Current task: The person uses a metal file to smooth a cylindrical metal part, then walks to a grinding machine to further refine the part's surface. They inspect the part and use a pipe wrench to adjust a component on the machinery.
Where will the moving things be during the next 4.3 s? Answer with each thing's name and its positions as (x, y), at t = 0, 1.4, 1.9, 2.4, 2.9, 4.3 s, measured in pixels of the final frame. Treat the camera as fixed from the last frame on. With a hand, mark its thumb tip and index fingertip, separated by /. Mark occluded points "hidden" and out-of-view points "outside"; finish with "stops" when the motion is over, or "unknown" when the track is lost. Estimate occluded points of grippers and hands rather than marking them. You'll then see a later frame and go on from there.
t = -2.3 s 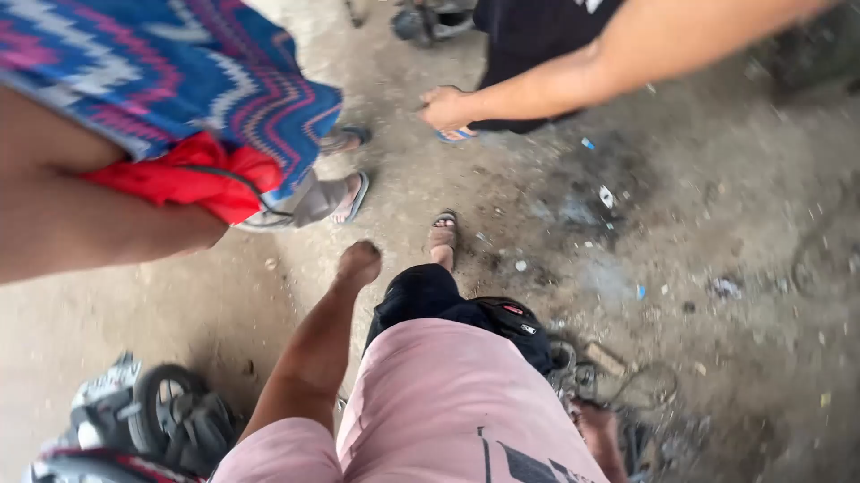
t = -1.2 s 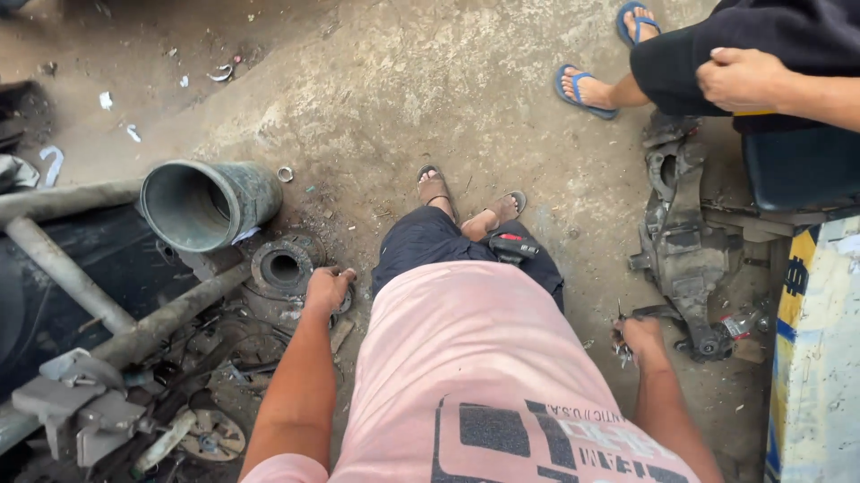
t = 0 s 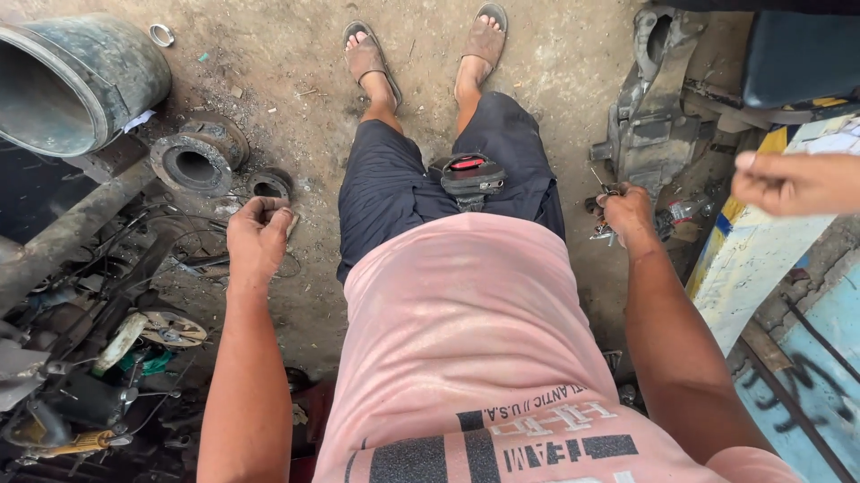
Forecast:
bunch of keys on a silver carabiner: (603, 223) (614, 222) (623, 223) (625, 223) (627, 215) (619, 201)
left hand: (290, 217)/(290, 209) (311, 251)/(310, 247) (312, 245)/(314, 243) (322, 254)/(325, 251) (326, 254)/(329, 251) (318, 230)/(319, 230)
right hand: (600, 197)/(604, 195) (605, 193)/(606, 194) (612, 196)/(616, 191) (612, 198)/(616, 188) (619, 192)/(623, 175) (592, 151)/(593, 138)

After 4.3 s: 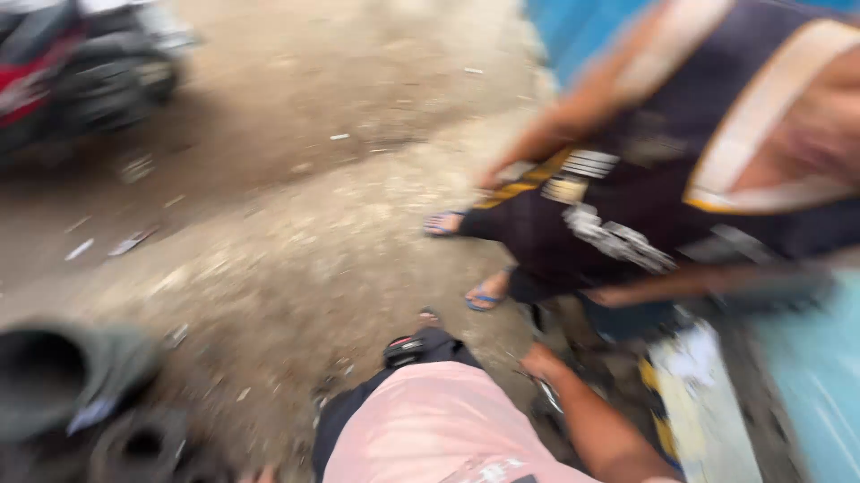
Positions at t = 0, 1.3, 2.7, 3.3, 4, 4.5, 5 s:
bunch of keys on a silver carabiner: (547, 393) (131, 357) (187, 381) (199, 426) outside stops
left hand: (294, 452)/(291, 462) (6, 392)/(32, 396) (176, 385)/(167, 415) (183, 455)/(182, 477) outside outside outside
right hand: (512, 356)/(511, 352) (93, 372)/(13, 362) (171, 373)/(158, 393) (178, 428)/(169, 458) outside outside outside

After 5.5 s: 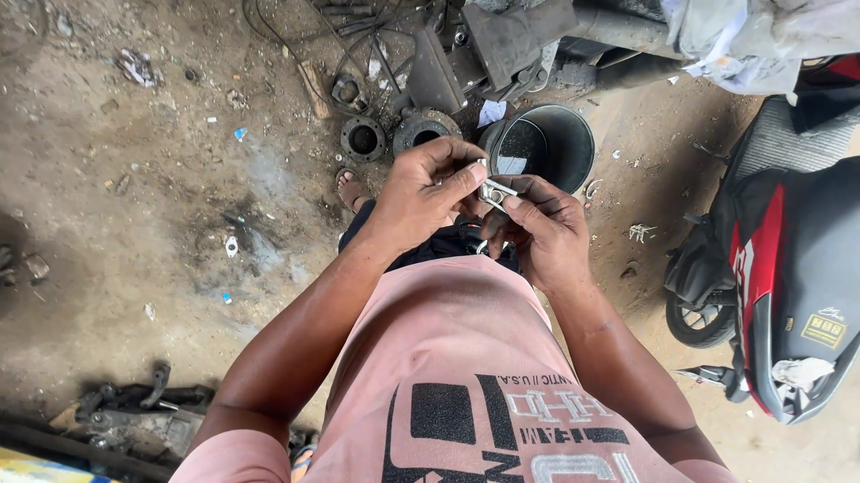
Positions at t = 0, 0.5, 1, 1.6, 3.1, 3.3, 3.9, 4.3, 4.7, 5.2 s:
small silver metal part with cylindrical pin: (496, 190) (480, 161) (478, 103) (481, 97) (481, 97) (478, 102) stops
dark steel vise handle bar: (386, 64) (386, 64) (386, 64) (386, 64) (426, 138) (427, 135) (430, 127) (431, 122) (403, 48) (431, 129)
left hand: (484, 168)/(485, 158) (461, 156)/(471, 146) (368, 126)/(387, 137) (372, 111)/(390, 125) (420, 174)/(419, 181) (390, 144)/(414, 103) (369, 109)/(392, 76) (413, 163)/(429, 156) (359, 81)/(368, 35) (402, 167)/(422, 147)
right hand: (505, 199)/(492, 185) (463, 187)/(468, 187) (467, 125)/(462, 122) (466, 111)/(461, 98) (453, 112)/(466, 78) (450, 118)/(463, 81) (449, 120)/(463, 76) (453, 119)/(461, 82) (446, 121)/(461, 87) (442, 116)/(463, 81)

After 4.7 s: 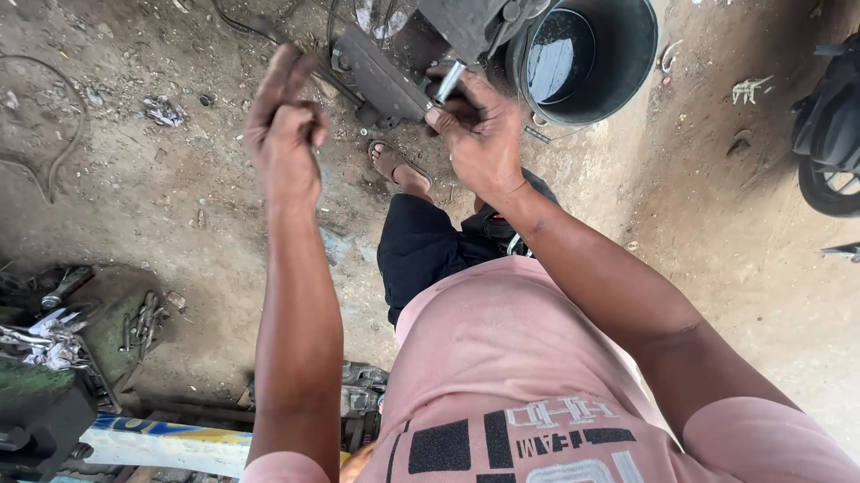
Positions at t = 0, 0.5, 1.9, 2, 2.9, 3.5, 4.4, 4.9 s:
small silver metal part with cylindrical pin: (450, 82) (453, 86) hidden hidden hidden (468, 70) (416, 90) (419, 93)
dark steel vise handle bar: (329, 78) (400, 160) hidden hidden hidden hidden (278, 109) (345, 135)
left hand: (314, 109)/(299, 55) (396, 188)/(411, 157) (599, 285)/(597, 291) (603, 284)/(601, 288) (618, 274)/(616, 280) (338, 218)/(357, 217) (245, 115)/(260, 93) (358, 127)/(364, 132)

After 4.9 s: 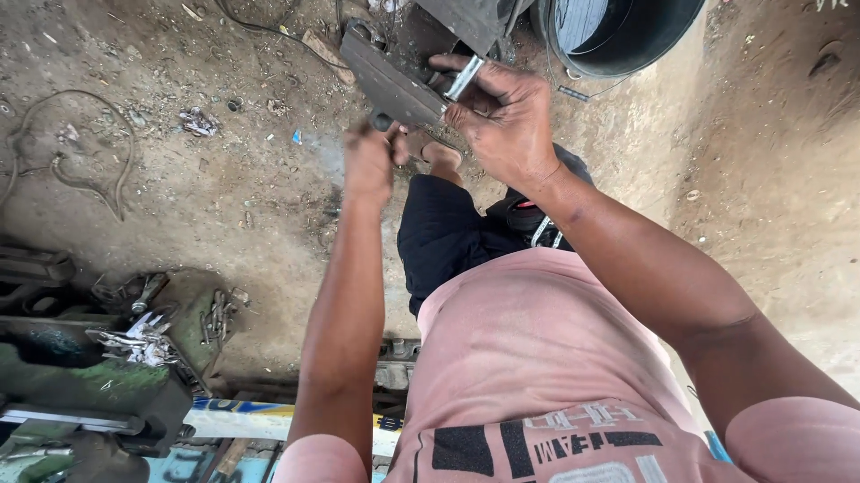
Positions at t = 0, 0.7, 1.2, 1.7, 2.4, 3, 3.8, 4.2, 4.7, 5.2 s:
small silver metal part with cylindrical pin: (464, 78) (460, 77) (459, 79) (457, 83) (460, 87) (478, 86) (463, 285) (399, 392) outside outside
dark steel vise handle bar: (386, 130) (421, 140) (315, 90) (421, 147) (375, 131) (375, 125) hidden hidden hidden hidden
left hand: (397, 120)/(404, 123) (465, 197)/(469, 178) (297, 93)/(317, 75) (458, 190)/(463, 160) (407, 130)/(415, 130) (398, 114)/(390, 102) (456, 301)/(435, 268) (416, 443)/(354, 410) outside outside
right hand: (439, 109)/(433, 82) (452, 105)/(433, 69) (446, 94)/(439, 57) (450, 94)/(439, 52) (447, 94)/(438, 56) (462, 98)/(464, 93) (492, 283)/(472, 276) (435, 380)/(425, 356) outside outside

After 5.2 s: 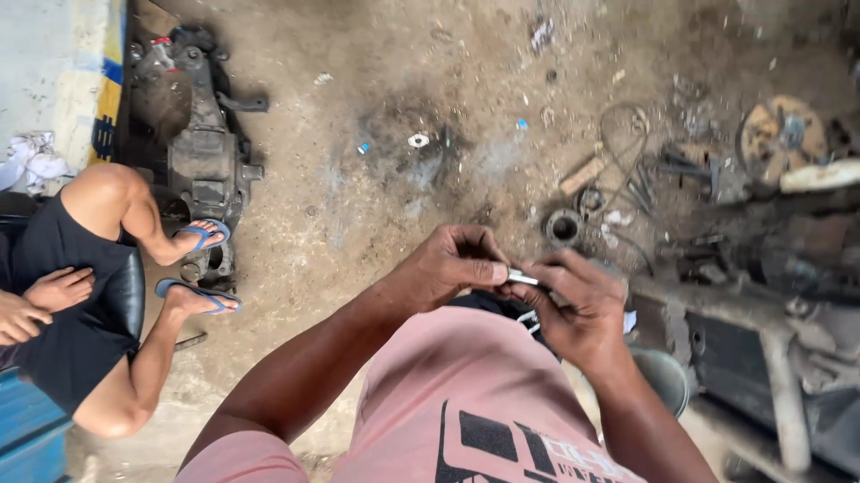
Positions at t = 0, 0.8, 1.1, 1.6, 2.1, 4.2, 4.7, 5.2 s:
small silver metal part with cylindrical pin: (523, 278) (618, 34) outside outside outside hidden outside outside
left hand: (511, 272)/(506, 263) (600, 39)/(597, 38) outside outside outside unknown
right hand: (513, 280)/(521, 269) (604, 47)/(601, 30) outside outside outside outside outside outside

